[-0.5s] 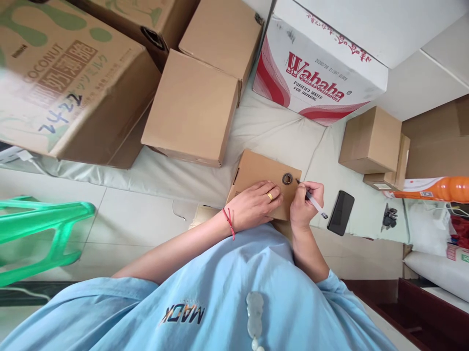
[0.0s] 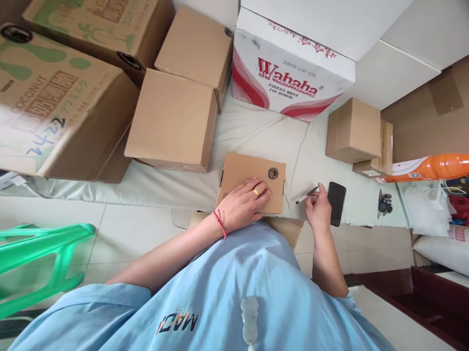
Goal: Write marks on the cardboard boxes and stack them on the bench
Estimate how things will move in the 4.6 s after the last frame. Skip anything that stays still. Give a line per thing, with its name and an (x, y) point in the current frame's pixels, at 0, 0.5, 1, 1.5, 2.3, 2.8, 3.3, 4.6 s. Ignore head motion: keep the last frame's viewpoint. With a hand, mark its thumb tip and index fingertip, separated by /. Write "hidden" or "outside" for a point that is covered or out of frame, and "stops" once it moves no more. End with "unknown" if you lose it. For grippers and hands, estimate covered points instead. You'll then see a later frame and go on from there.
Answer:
small flat cardboard box with round black logo: (252, 182) (253, 177) (251, 178) (252, 176) (257, 176) (252, 176) (254, 178) outside
black and white pen: (308, 195) (303, 184) stops
black smartphone: (336, 203) (333, 200) (330, 209) (289, 181) (326, 190) (330, 201) (334, 204) (334, 204)
left hand: (263, 211)/(271, 194) (266, 201)/(270, 190) (256, 194)/(259, 183) (258, 192)/(261, 181) (259, 192)/(260, 182) (233, 179)/(226, 170) (242, 185)/(231, 174) unknown
right hand: (309, 197)/(317, 184) (318, 206)/(339, 206) (319, 215)/(334, 211) (276, 201)/(301, 179) (308, 199)/(333, 192) (318, 205)/(335, 200) (284, 199)/(282, 186) (333, 212)/(328, 209)

